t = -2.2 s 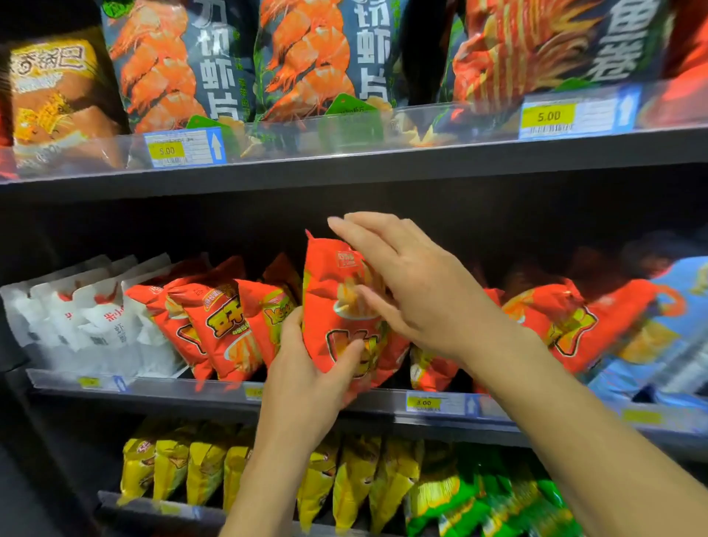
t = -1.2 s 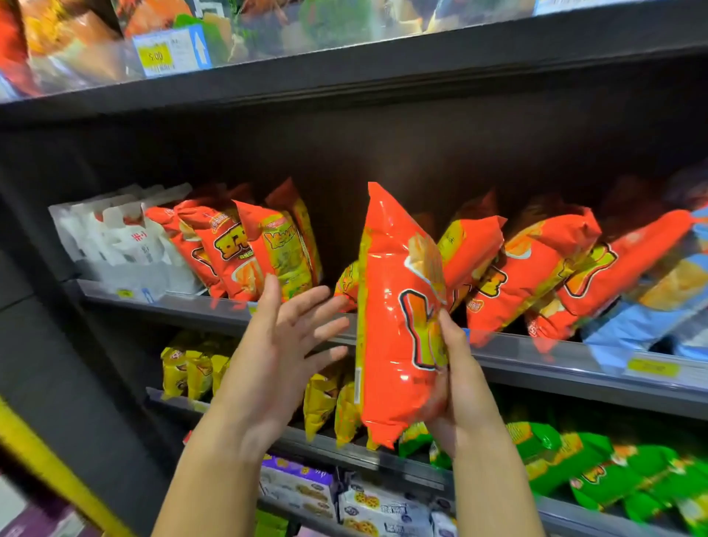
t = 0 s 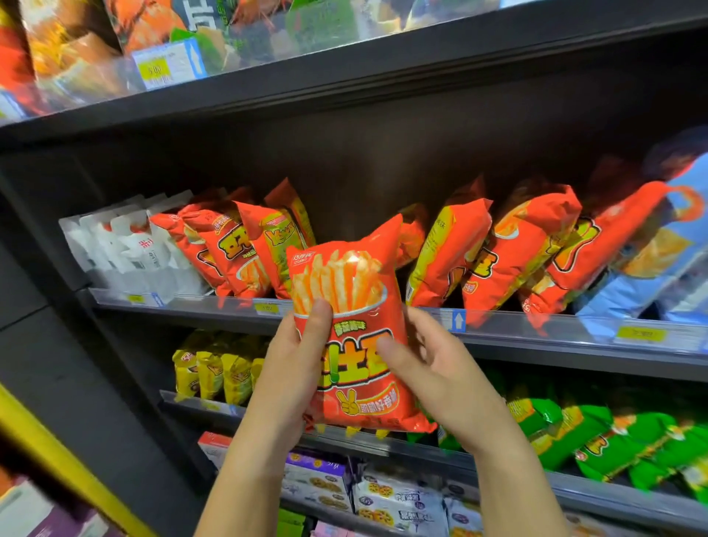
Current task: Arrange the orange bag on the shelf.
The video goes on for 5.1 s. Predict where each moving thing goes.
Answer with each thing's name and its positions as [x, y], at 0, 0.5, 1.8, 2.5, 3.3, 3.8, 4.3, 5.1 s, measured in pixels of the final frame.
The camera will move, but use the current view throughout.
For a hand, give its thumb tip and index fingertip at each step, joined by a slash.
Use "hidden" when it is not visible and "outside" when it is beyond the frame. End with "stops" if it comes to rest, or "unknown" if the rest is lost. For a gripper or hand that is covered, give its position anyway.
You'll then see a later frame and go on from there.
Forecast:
orange potato sticks bag: [352, 330] [381, 343] [358, 355] [307, 320] [323, 303] [259, 234] [282, 202] [303, 216]
orange potato sticks bag: [408, 240] [408, 240] [408, 240] [408, 240] [408, 240] [408, 240] [356, 264] [369, 247]
left hand: [329, 299]/[337, 299] [353, 394]/[358, 332] [327, 348]/[293, 302] [320, 309]/[299, 281] [326, 332]/[325, 297] [288, 257]/[256, 229] [320, 220]/[263, 202] [332, 230]/[286, 227]
right hand: [377, 338]/[372, 312] [398, 386]/[400, 339] [366, 345]/[370, 325] [368, 330]/[368, 291] [353, 323]/[352, 297] [361, 302]/[361, 246] [402, 249]/[383, 225] [411, 215]/[382, 195]

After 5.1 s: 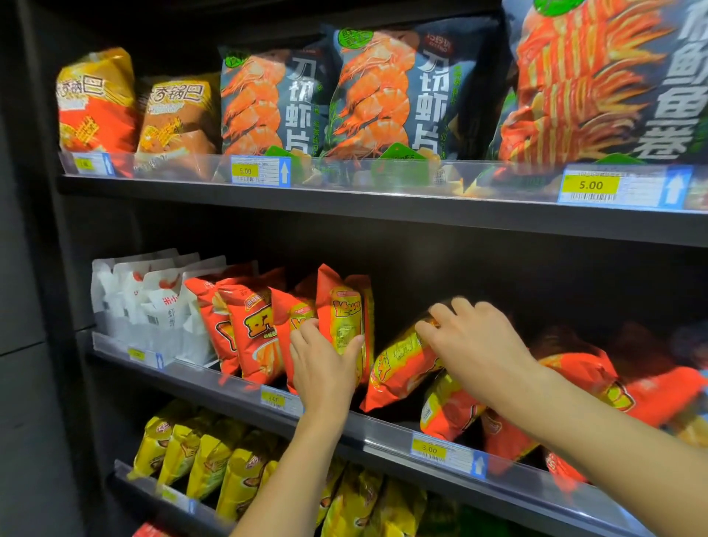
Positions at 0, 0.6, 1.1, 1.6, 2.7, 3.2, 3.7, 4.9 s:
orange potato sticks bag: [342, 321] [339, 338] [349, 347] stops
orange potato sticks bag: [402, 367] [408, 355] [423, 346] [428, 347] [450, 473] [422, 511] [418, 503] outside
left hand: [360, 334]/[316, 320] [362, 351]/[310, 337] [435, 379]/[396, 311] [427, 380]/[402, 333] [365, 377]/[388, 376] [355, 381]/[394, 431] [382, 441]/[374, 405] [339, 433]/[338, 451]
right hand: [444, 341]/[418, 314] [449, 329]/[423, 305] [457, 340]/[427, 308] [465, 335]/[461, 286] [469, 432]/[431, 413] [504, 439]/[431, 423] [413, 483]/[411, 433] [414, 452]/[410, 496]

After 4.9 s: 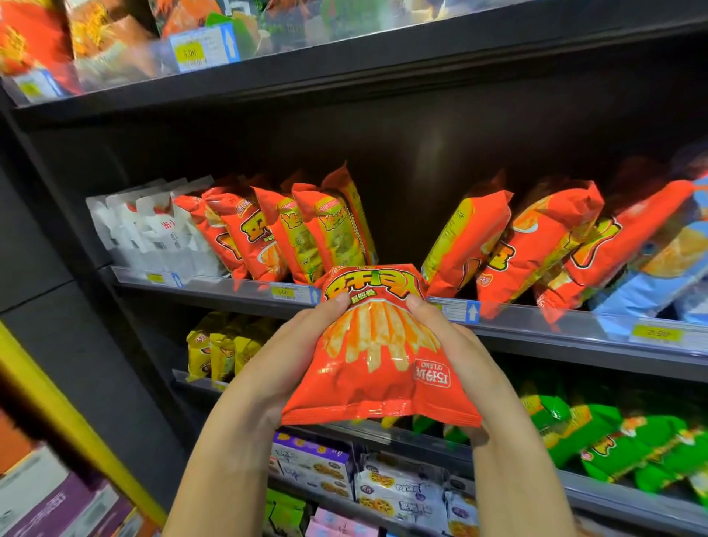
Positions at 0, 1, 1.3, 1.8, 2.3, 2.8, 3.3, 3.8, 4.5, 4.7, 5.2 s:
orange potato sticks bag: [376, 345] [347, 315] [351, 312] [369, 296] [358, 216] [383, 192] [382, 227] [379, 224] [376, 230] stops
orange potato sticks bag: [467, 241] [467, 241] [467, 241] [467, 241] [467, 241] [445, 232] [442, 229] [444, 229] [477, 172] [458, 213] [335, 381]
left hand: [338, 301]/[342, 319] [384, 307]/[343, 253] [357, 301]/[337, 268] [369, 321]/[357, 278] [371, 233]/[343, 203] [402, 210]/[359, 198] [406, 244]/[359, 236] [401, 227]/[344, 213] [477, 238]/[448, 194] [456, 242]/[439, 222] [377, 338]/[396, 320]
right hand: [403, 299]/[397, 327] [393, 302]/[382, 264] [386, 315]/[404, 262] [388, 306]/[394, 272] [419, 230]/[441, 183] [465, 245]/[438, 191] [476, 225]/[441, 193] [494, 234]/[468, 204] [495, 184]/[509, 88] [513, 181]/[535, 135] [411, 318]/[414, 301]

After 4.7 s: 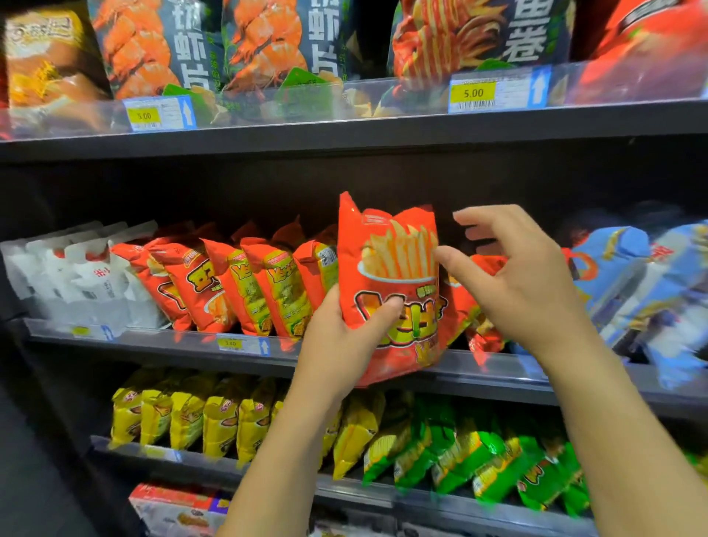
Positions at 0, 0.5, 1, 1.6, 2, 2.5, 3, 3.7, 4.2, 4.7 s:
orange potato sticks bag: [393, 290] [320, 427] outside outside outside outside outside outside outside outside
left hand: [396, 301]/[381, 282] [326, 401]/[344, 378] [151, 471]/[244, 460] outside outside outside outside outside/[224, 507] outside/[235, 481] outside/[226, 520]
right hand: [439, 252]/[453, 215] [356, 380]/[361, 358] [376, 525]/[348, 501] outside outside outside outside outside outside/[303, 491] outside/[300, 515]

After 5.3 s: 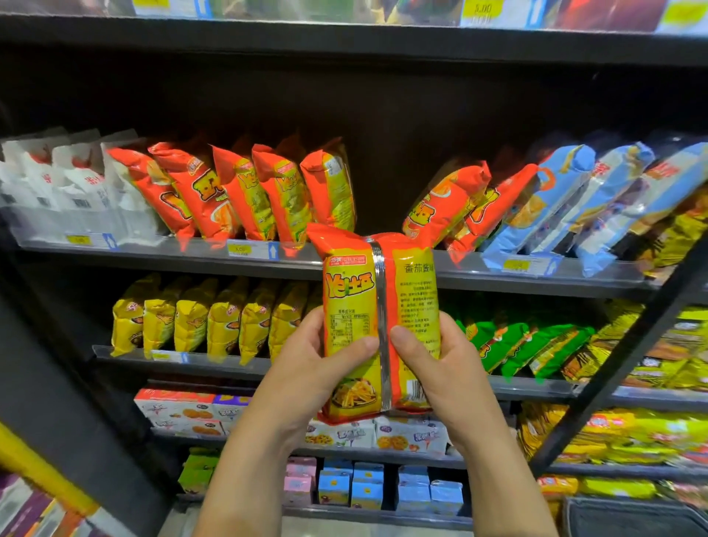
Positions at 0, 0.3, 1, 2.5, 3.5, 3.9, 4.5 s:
orange potato sticks bag: [378, 323] [401, 233] [400, 162] [405, 189] stops
orange potato sticks bag: [446, 205] [446, 205] [435, 215] [451, 181] [481, 267] [471, 275] [471, 272]
left hand: [373, 344]/[364, 306] [394, 259]/[378, 232] [407, 184]/[366, 167] [478, 205]/[451, 168] [435, 204]/[442, 222] [491, 216]/[462, 223] [468, 232]/[469, 243]
right hand: [394, 329]/[395, 308] [427, 253]/[422, 233] [467, 203]/[442, 161] [524, 143]/[533, 82] [537, 238]/[474, 246] [539, 226]/[488, 233] [559, 244]/[505, 246]

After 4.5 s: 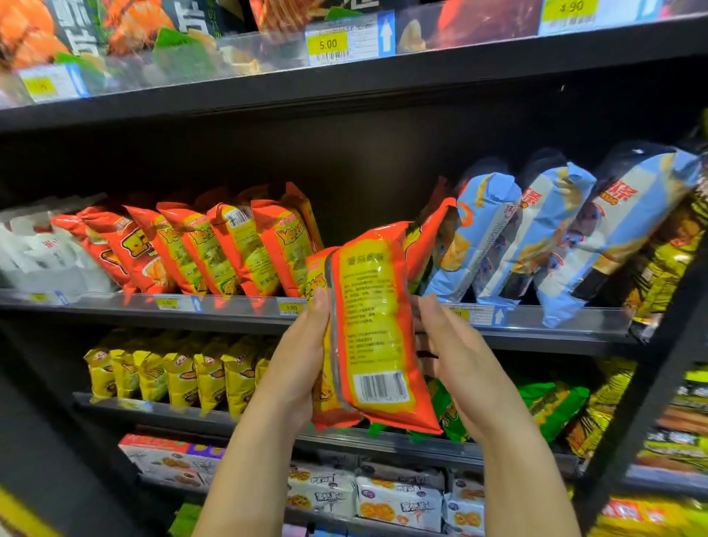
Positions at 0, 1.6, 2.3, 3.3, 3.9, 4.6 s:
orange potato sticks bag: [368, 330] [375, 321] [344, 297] [338, 282] [328, 202] [334, 211]
orange potato sticks bag: [427, 238] [427, 238] [427, 238] [427, 238] [407, 247] [406, 240]
left hand: [330, 288]/[360, 296] [339, 278]/[356, 314] [374, 304]/[328, 246] [334, 313]/[321, 275] [347, 223]/[298, 204] [354, 232]/[307, 222]
right hand: [423, 303]/[386, 301] [395, 294]/[371, 295] [382, 285]/[374, 254] [361, 297]/[368, 269] [421, 219]/[444, 234] [425, 217]/[433, 240]

